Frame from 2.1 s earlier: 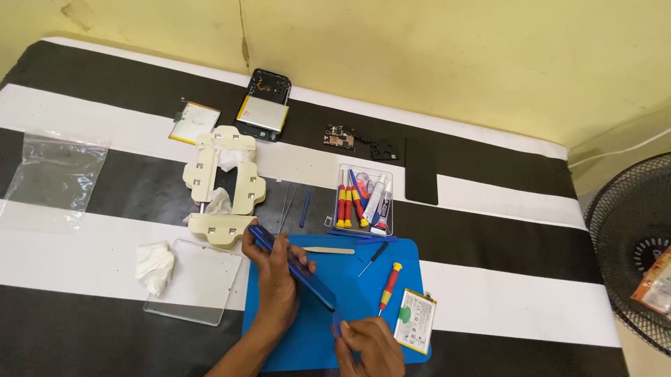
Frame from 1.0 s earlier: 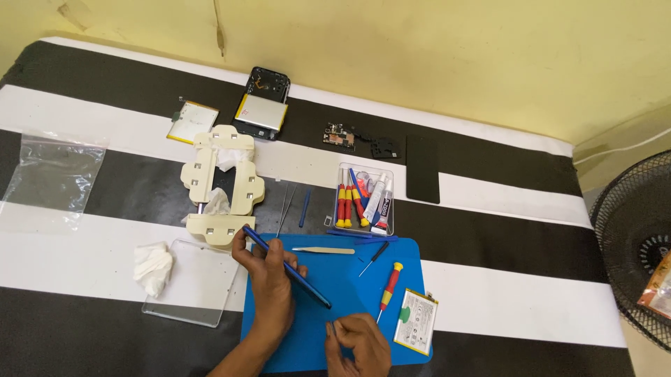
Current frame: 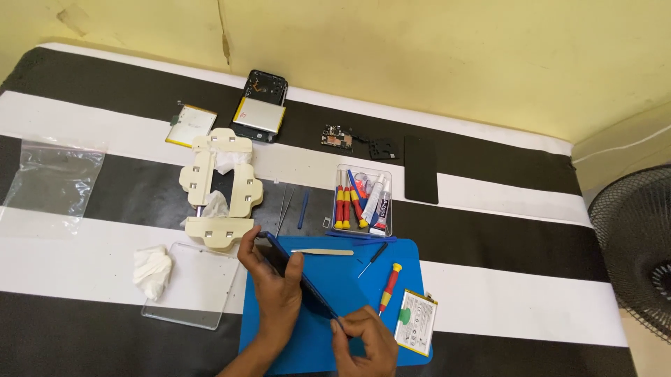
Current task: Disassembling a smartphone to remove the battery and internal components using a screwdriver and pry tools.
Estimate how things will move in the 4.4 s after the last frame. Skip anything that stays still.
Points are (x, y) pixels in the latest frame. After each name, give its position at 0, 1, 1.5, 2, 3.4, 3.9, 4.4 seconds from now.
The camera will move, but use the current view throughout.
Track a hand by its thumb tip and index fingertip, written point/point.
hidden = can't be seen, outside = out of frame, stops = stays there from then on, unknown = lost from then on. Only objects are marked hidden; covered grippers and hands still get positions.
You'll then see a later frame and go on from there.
blue phone back cover with black interior: (305, 281) (317, 280) (322, 275) (304, 280) (310, 269) (317, 260) (314, 281)
blue plastic opening pick: (339, 323) (328, 313) (328, 295) (309, 299) (318, 279) (320, 264) (358, 255)
left hand: (296, 254)/(260, 229) (289, 266)/(285, 234) (295, 257)/(291, 234) (280, 255)/(281, 257) (317, 292)/(304, 243) (327, 289)/(313, 236) (307, 269)/(290, 223)
right hand: (332, 319)/(338, 330) (323, 315)/(333, 331) (323, 297)/(332, 312) (306, 299)/(315, 314) (313, 286)/(320, 289) (315, 275)/(322, 278) (362, 257)/(360, 256)

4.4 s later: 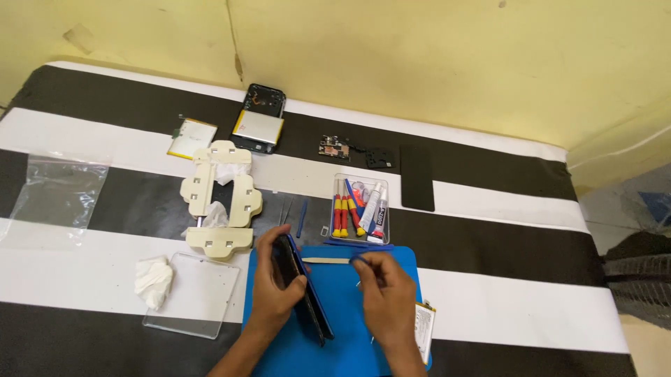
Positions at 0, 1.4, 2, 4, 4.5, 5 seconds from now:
smartphone body: (299, 290) (281, 288) (283, 289) (299, 304) stops
blue phone back cover with black interior: (311, 287) (326, 265) (328, 269) (341, 301) stops
left hand: (305, 275)/(288, 230) (255, 263)/(280, 217) (265, 270)/(289, 221) (275, 320)/(275, 288) (277, 325)/(280, 297) (274, 323)/(275, 295)
right hand: (358, 263)/(357, 261) (334, 319)/(346, 283) (337, 317)/(350, 287) unknown

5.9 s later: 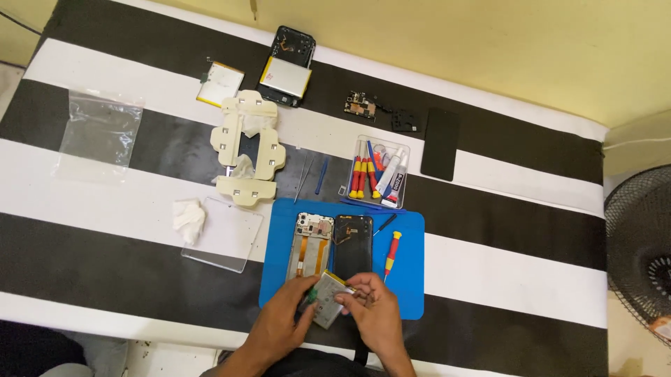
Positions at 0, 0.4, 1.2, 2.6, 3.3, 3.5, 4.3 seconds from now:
white phone battery with green sticker: (327, 299) (315, 287) (307, 276) (305, 266) stops
red and yellow screwdriver: (391, 254) (391, 254) (391, 254) (351, 227) (350, 229) (348, 229) (332, 228)
left hand: (316, 305)/(319, 277) (299, 287)/(305, 271) (291, 272)/(291, 258) (316, 290)/(314, 251) (314, 286)/(314, 252) stops
right hand: (339, 295)/(348, 286) (333, 278)/(332, 271) (347, 260)/(350, 244) (345, 232)/(367, 214) (344, 231)/(355, 221) (340, 233)/(354, 224) (330, 235)/(331, 218)

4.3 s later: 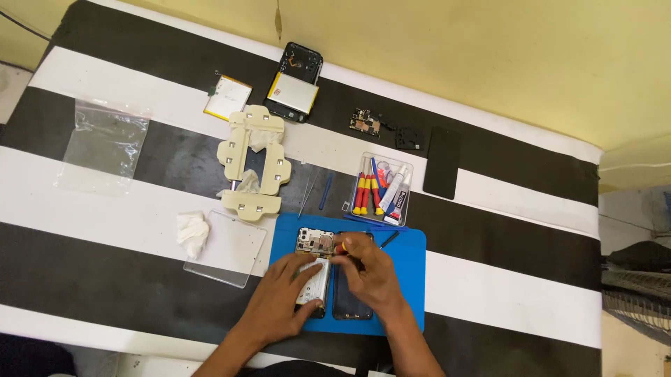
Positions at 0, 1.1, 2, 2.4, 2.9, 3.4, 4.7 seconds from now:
left hand: (322, 300)/(321, 265) (341, 246)/(348, 242) (339, 251)/(346, 241) (340, 256)/(345, 218) (324, 247)/(328, 229) (303, 270)/(300, 247) (303, 269)/(300, 246)
right hand: (338, 254)/(341, 239) (338, 253)/(342, 250) (337, 251)/(340, 255) (337, 251)/(339, 255) (347, 251)/(354, 238) (328, 253)/(336, 240) (330, 255)/(339, 244)

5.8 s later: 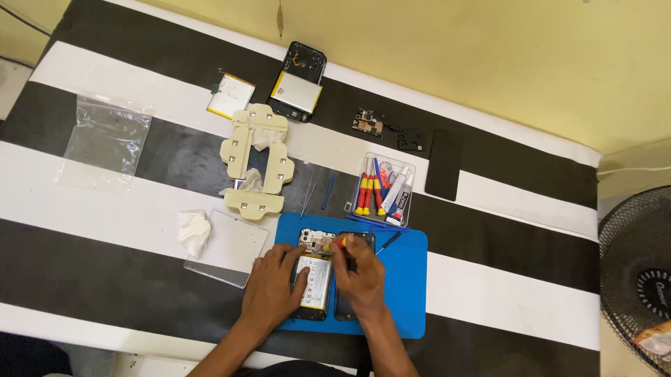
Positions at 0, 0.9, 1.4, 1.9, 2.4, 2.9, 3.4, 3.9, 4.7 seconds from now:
red and yellow screwdriver: (335, 245) (316, 242) (316, 244) (318, 244) (316, 241) (316, 237) (318, 236) (313, 238) (301, 239)
left hand: (307, 270)/(304, 246) (326, 247)/(326, 238) (320, 245)/(326, 235) (323, 244)/(324, 206) (325, 253)/(309, 189) (325, 249)/(325, 201) (321, 242)/(326, 236) (323, 246)/(323, 240) (318, 251)/(323, 243)
right hand: (334, 254)/(344, 240) (314, 249)/(308, 238) (317, 244)/(312, 244) (317, 245)/(310, 239) (318, 241)/(306, 230) (315, 240)/(308, 225) (320, 238)/(317, 235) (313, 245)/(305, 231) (352, 250)/(349, 230)

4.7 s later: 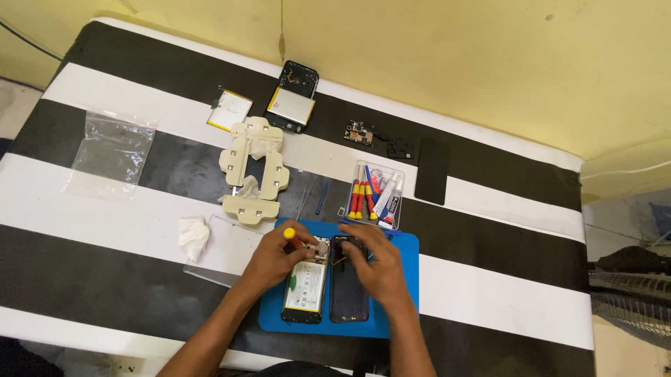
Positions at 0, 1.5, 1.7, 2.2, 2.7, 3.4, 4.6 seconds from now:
red and yellow screwdriver: (296, 242) (280, 258) (275, 249) (280, 255) stops
small black screwdriver: (388, 238) (377, 250) (378, 249) stops
metal tweezers: (304, 199) (304, 199) (304, 199) (305, 185) (315, 255) (308, 258) (314, 251)
left hand: (312, 252)/(317, 244) (279, 274)/(276, 244) (280, 274)/(277, 245) (282, 284)/(298, 265) (292, 294)/(305, 270) stops
right hand: (343, 248)/(341, 229) (378, 249)/(378, 236) (376, 245)/(375, 232) (300, 199)/(310, 200) (331, 262)/(331, 250) (318, 267)/(321, 260) (321, 260)/(322, 256)

